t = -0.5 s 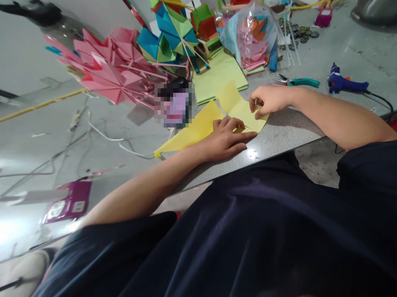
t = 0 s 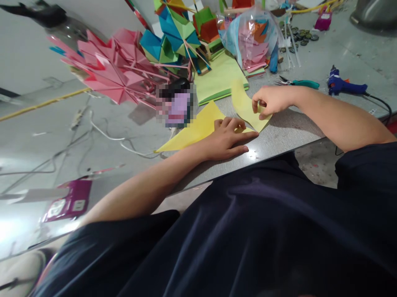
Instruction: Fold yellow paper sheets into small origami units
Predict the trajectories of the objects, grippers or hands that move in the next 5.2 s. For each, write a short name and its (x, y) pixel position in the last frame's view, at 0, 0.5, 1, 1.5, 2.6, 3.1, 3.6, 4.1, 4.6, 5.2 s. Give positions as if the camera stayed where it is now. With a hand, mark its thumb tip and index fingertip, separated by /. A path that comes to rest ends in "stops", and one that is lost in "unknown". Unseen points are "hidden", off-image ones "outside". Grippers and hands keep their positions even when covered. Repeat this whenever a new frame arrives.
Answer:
large yellow paper sheet: (201, 130) (202, 129) (204, 128) (205, 128) (205, 127) (204, 128) (205, 127) (232, 121) (248, 131) (248, 130)
yellow paper offcut strip: (247, 108) (252, 96) (277, 72) (280, 61) (255, 45) (254, 44) (251, 42) (248, 40) stops
left hand: (250, 150)/(257, 135) (251, 149)/(258, 135) (252, 148)/(260, 134) (252, 147)/(261, 133) (254, 147)/(261, 131) (254, 147)/(261, 131) (251, 148)/(258, 132) (248, 153)/(249, 155) (238, 142)/(237, 132) (235, 135)/(232, 129)
right hand: (259, 120)/(253, 114) (264, 100)/(252, 93) (288, 69)/(279, 66) (288, 58)/(277, 45) (251, 61)/(250, 50) unknown

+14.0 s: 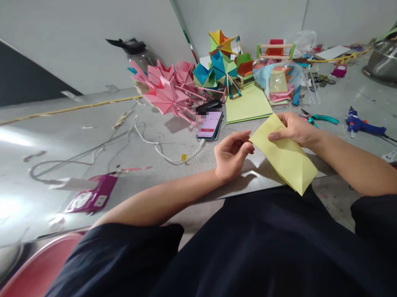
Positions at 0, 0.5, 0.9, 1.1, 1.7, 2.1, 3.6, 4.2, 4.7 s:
left hand: (254, 143)/(251, 136) (255, 138)/(250, 143) (255, 140)/(249, 144) (254, 137)/(249, 143) (261, 140)/(253, 138) (260, 136)/(255, 140) (255, 137)/(253, 131) stops
right hand: (265, 146)/(267, 132) (266, 144)/(267, 132) (267, 146)/(267, 133) (266, 145)/(267, 133) (262, 142)/(264, 134) (261, 138)/(264, 133) (262, 130)/(267, 132) (262, 117)/(269, 125) (263, 125)/(269, 125)

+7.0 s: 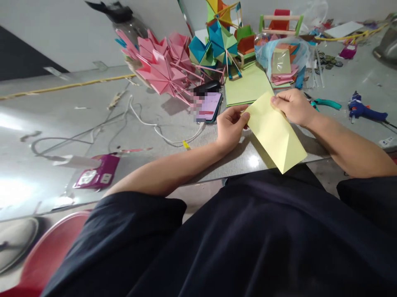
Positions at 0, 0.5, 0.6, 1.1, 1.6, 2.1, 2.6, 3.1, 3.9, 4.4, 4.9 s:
large yellow paper sheet: (275, 133) (271, 136) (269, 135) (263, 133) (265, 126) (268, 130) (270, 131) (269, 130) (271, 130) (268, 128) (267, 125)
left hand: (251, 111)/(247, 108) (248, 111)/(243, 108) (248, 111)/(241, 107) (256, 114)/(254, 117) (261, 113)/(259, 109) (265, 112)/(261, 114) (266, 112)/(263, 118) (269, 114)/(265, 118) (269, 114)/(265, 119) (267, 113)/(263, 118) (262, 109)/(258, 115)
right hand: (265, 99)/(283, 108) (262, 100)/(280, 113) (262, 101)/(279, 113) (262, 96)/(277, 113) (266, 98)/(275, 112) (264, 99)/(275, 115) (272, 92)/(279, 112) (272, 93)/(281, 112) unknown

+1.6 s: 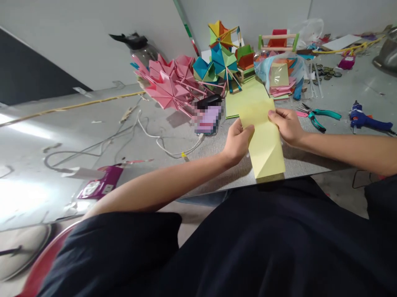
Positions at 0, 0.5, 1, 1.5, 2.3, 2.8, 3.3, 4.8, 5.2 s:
large yellow paper sheet: (262, 139) (265, 143) (267, 143) (266, 142) (268, 143) (266, 140) (264, 137) (256, 128) (256, 120)
left hand: (258, 126)/(256, 122) (260, 125)/(258, 127) (262, 126)/(260, 130) (265, 127)/(262, 130) (264, 128)/(262, 132) (262, 126)/(261, 130) (257, 122)/(255, 128) (244, 120)/(246, 121) (256, 128)/(249, 118)
right hand: (261, 112)/(272, 124) (260, 113)/(272, 128) (267, 106)/(277, 124) (266, 107)/(279, 124) unknown

